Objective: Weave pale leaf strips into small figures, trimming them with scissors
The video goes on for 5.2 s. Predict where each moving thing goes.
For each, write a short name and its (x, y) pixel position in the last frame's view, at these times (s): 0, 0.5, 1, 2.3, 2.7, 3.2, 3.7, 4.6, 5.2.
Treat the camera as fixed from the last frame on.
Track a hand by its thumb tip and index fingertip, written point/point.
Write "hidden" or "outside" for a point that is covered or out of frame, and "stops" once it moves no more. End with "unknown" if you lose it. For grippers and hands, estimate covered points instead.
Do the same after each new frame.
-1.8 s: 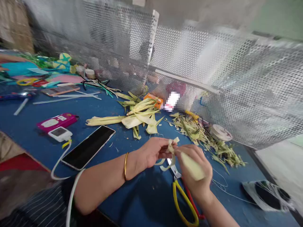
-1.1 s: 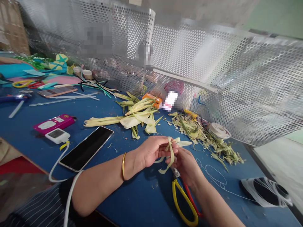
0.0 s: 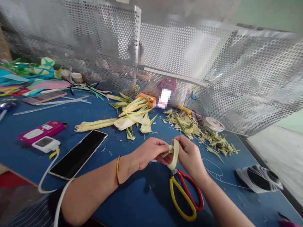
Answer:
pale leaf strip weaving: (172, 149) (171, 150) (169, 147) (173, 150) (173, 150) (170, 146) (170, 149) (165, 143) (168, 146)
left hand: (177, 148)/(173, 155) (176, 148)/(169, 155) (174, 144)/(164, 143) (175, 149)/(172, 152) (173, 150)/(171, 153) (172, 151)/(171, 153) (171, 152)/(169, 155) (169, 139)/(165, 145) (173, 145)/(169, 151)
right hand: (174, 143)/(174, 148) (168, 143)/(170, 148) (167, 142)/(169, 148) (168, 141)/(171, 147) (174, 137)/(173, 142) (173, 143)/(166, 143) (171, 145)/(167, 147) (176, 147)/(164, 147) (192, 132)/(180, 139)

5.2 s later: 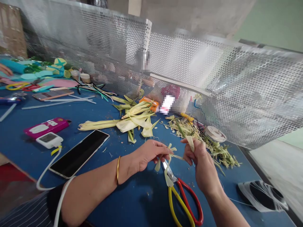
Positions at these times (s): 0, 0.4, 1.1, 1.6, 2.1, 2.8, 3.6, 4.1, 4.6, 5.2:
pale leaf strip weaving: (170, 152) (171, 148) (172, 148) (172, 149) (171, 150) (167, 160) (179, 172) (178, 167) (179, 168) (173, 156)
left hand: (175, 151)/(170, 157) (175, 150)/(169, 156) (174, 150)/(170, 156) (173, 151)/(171, 156) (175, 155)/(171, 159) (169, 167)/(169, 170) (181, 180)/(180, 183) (182, 172)/(174, 171) (181, 175)/(176, 175) (177, 162)/(175, 164)
right hand: (195, 140)/(183, 145) (179, 145)/(178, 150) (178, 145)/(177, 150) (177, 146)/(176, 152) (177, 147)/(176, 151) (170, 157)/(171, 163) (190, 139)/(189, 146) (202, 138)/(198, 143) (199, 140)/(195, 144) (177, 146)/(173, 146)

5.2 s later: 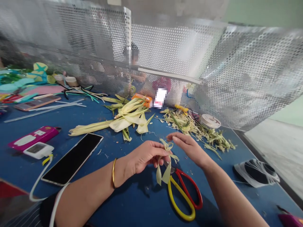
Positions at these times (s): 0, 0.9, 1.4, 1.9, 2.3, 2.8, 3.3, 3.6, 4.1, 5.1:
pale leaf strip weaving: (168, 149) (158, 137) (159, 139) (158, 140) (158, 138) (160, 137) (160, 137) (161, 140) (162, 140) (164, 144)
left hand: (171, 154)/(169, 156) (166, 141)/(164, 141) (170, 143)/(165, 144) (166, 140)/(166, 142) (164, 137)/(165, 140) (160, 134)/(164, 136) (168, 140)/(164, 143) (166, 142)/(162, 149) (165, 138)/(164, 148) (171, 150)/(167, 156)
right hand: (171, 138)/(167, 139) (157, 156)/(153, 155) (158, 161)/(157, 165) (156, 173)/(156, 183) (159, 159)/(155, 158) (162, 145)/(161, 147) (167, 141)/(169, 150) (172, 141)/(175, 148) (173, 140)/(176, 148) (164, 139)/(167, 147)

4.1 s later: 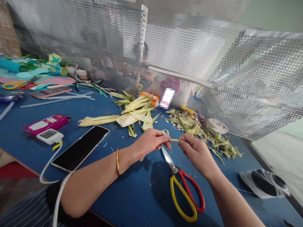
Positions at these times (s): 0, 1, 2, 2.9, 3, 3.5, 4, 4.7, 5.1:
pale leaf strip weaving: (169, 138) (170, 142) (169, 140) (166, 137) (166, 137) (166, 137) (167, 137) (169, 142) (171, 157)
left hand: (172, 137)/(171, 146) (177, 149)/(172, 155) (173, 141)/(172, 146) (172, 138)/(171, 138) (171, 138)/(171, 139) (168, 139)/(170, 140) (168, 140)/(170, 141) (174, 147)/(171, 152) (172, 155)/(172, 160)
right hand: (179, 140)/(182, 148) (171, 138)/(172, 146) (173, 144)/(167, 142) (173, 145)/(170, 141) (176, 139)/(174, 139) (175, 140)/(175, 148) (180, 140)/(179, 148) (171, 138)/(171, 146) (168, 141)/(169, 148)

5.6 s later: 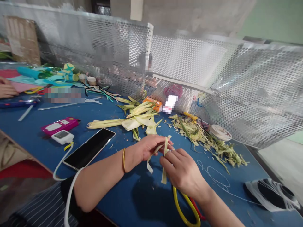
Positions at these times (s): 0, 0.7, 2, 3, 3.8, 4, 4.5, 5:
pale leaf strip weaving: (167, 143) (167, 142) (173, 147) (175, 147) (175, 147) (176, 147) stops
left hand: (172, 139)/(171, 144) (173, 141)/(174, 144) (172, 144)/(171, 147) (183, 156)/(179, 161) (176, 148)/(178, 152) stops
right hand: (166, 160)/(163, 166) (166, 157)/(157, 154) (178, 151)/(171, 148) (174, 147)/(182, 158) (201, 148)/(193, 143) (196, 141)/(194, 143) (185, 142)/(186, 152) (184, 148)/(186, 157)

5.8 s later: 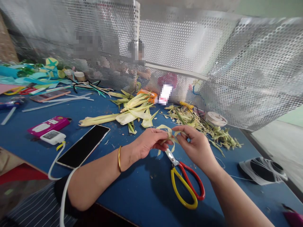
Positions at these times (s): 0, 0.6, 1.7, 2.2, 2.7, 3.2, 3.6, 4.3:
right hand: (178, 135)/(172, 132) (176, 134)/(175, 135) (179, 134)/(169, 134) (178, 133)/(177, 135) (177, 134)/(175, 137) (178, 133)/(176, 136) (178, 134)/(175, 136) (176, 134)/(172, 138)

